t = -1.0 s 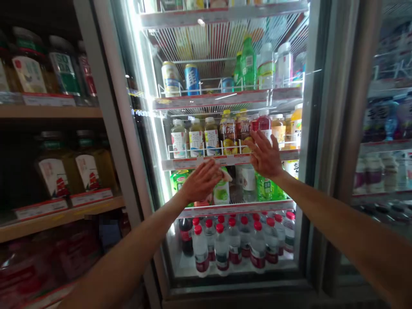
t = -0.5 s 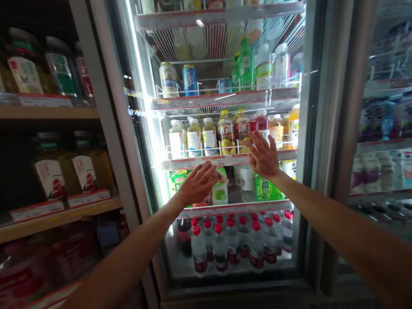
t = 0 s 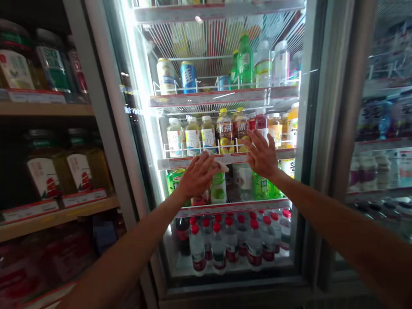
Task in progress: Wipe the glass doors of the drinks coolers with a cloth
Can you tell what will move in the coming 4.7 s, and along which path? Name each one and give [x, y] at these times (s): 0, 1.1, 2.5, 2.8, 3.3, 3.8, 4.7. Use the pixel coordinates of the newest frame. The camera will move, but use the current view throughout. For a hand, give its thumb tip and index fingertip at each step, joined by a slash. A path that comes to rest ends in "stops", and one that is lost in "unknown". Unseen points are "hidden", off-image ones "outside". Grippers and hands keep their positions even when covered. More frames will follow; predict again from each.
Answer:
small pale wiping cloth: [220, 167] [219, 171] [222, 170] [204, 136] [193, 137] [264, 135] [261, 164]
left hand: [208, 174]/[215, 164] [206, 177]/[215, 168] [209, 175]/[217, 164] [213, 151]/[211, 133] [183, 166]/[173, 148] [183, 170]/[175, 154] [185, 183]/[176, 170]
right hand: [247, 153]/[240, 139] [247, 154]/[240, 140] [249, 154]/[242, 140] [249, 153]/[244, 137] [188, 158]/[183, 144] [252, 157]/[252, 142] [256, 183]/[250, 170]

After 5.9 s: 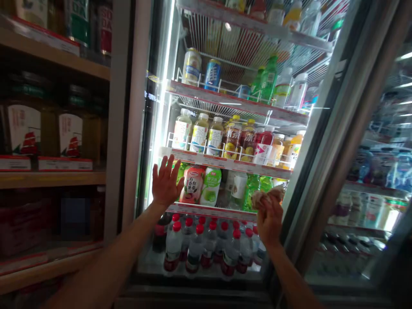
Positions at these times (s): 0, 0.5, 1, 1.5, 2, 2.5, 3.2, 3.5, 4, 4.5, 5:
small pale wiping cloth: [265, 197] [282, 169] [298, 185] [267, 194] [205, 188] [181, 209] [180, 168] [199, 231] [216, 222] [241, 216] [284, 209]
left hand: [182, 176]/[179, 160] [182, 176]/[179, 160] [182, 176]/[179, 159] [178, 197]/[178, 182] [174, 200]/[179, 185] [142, 218]/[149, 200] [141, 213]/[147, 195] [165, 213]/[172, 196] [199, 212]/[209, 197] [211, 217]/[220, 204] [216, 223]/[225, 210]
right hand: [258, 205]/[258, 197] [274, 176]/[276, 169] [282, 193]/[292, 182] [260, 206]/[263, 192] [218, 195]/[206, 185] [193, 216]/[180, 209] [191, 183]/[182, 170] [213, 235]/[198, 231] [231, 232]/[218, 224] [250, 228]/[241, 216] [279, 224]/[283, 209]

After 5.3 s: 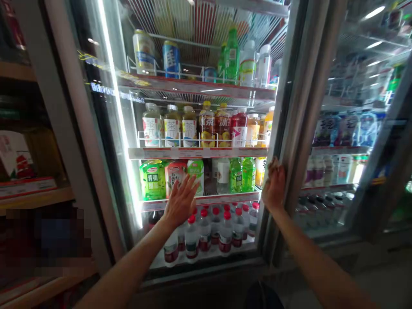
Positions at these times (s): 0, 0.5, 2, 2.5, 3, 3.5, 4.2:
small pale wiping cloth: [274, 167] [277, 142] [221, 138] [221, 129] [229, 117] [171, 132] [184, 142]
left hand: [195, 198]/[199, 184] [165, 167]/[161, 150] [147, 155]/[139, 137] [146, 156]/[138, 137] [146, 156]/[137, 137] [191, 149]/[183, 131] [191, 161]/[194, 152]
right hand: [268, 181]/[273, 167] [266, 159]/[273, 143] [220, 142]/[221, 144] [216, 142]/[213, 129] [225, 127]/[226, 110] [197, 141]/[197, 119] [228, 147]/[227, 131]

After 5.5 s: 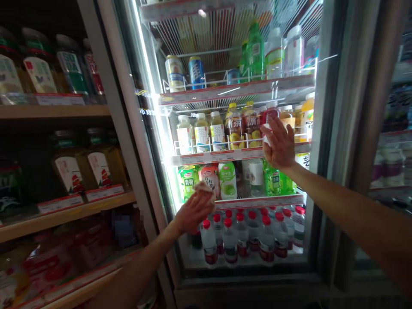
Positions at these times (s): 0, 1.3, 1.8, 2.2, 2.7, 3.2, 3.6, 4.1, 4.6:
small pale wiping cloth: [203, 190] [180, 140] [216, 172] [227, 173] [233, 194] [235, 186] [235, 173] [245, 178] [246, 170]
left hand: [204, 209]/[212, 203] [185, 152]/[186, 138] [212, 185]/[225, 180] [222, 186]/[236, 180] [224, 202]/[237, 199] [228, 197]/[242, 192] [227, 186]/[239, 180] [234, 187]/[246, 183] [236, 181]/[249, 176]

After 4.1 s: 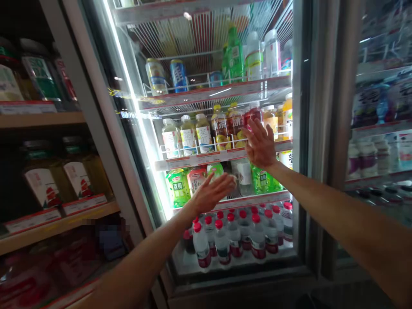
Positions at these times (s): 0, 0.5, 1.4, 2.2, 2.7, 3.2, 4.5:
small pale wiping cloth: [230, 179] [231, 171] [224, 143] [247, 166] [266, 152] [269, 169] [233, 203]
left hand: [220, 189]/[232, 184] [223, 183]/[235, 177] [221, 154]/[222, 134] [205, 173]/[195, 156] [204, 180]/[199, 164] [204, 185]/[199, 170] [204, 195]/[200, 180]
right hand: [245, 145]/[240, 128] [246, 150]/[242, 132] [240, 155]/[231, 139] [247, 173]/[242, 160] [255, 162]/[256, 147] [262, 181]/[261, 166] [235, 218]/[225, 207]

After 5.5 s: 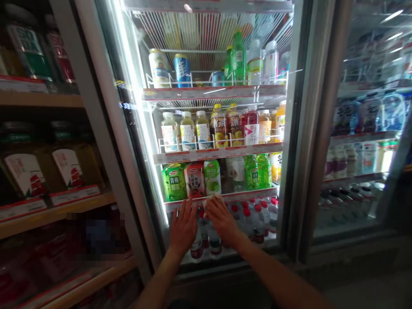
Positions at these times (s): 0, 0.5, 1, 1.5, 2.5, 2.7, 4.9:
small pale wiping cloth: [212, 203] [213, 208] [182, 208] [166, 215] [218, 172] [220, 184] [281, 123]
left hand: [194, 219]/[198, 203] [176, 220]/[173, 204] [160, 224]/[157, 207] [149, 227]/[145, 210] [189, 200]/[190, 182] [191, 201]/[192, 183] [188, 161]/[189, 148]
right hand: [215, 215]/[205, 206] [215, 221]/[205, 216] [184, 222]/[174, 220] [167, 230]/[160, 227] [221, 184]/[210, 176] [225, 189]/[212, 184] [281, 137]/[283, 120]

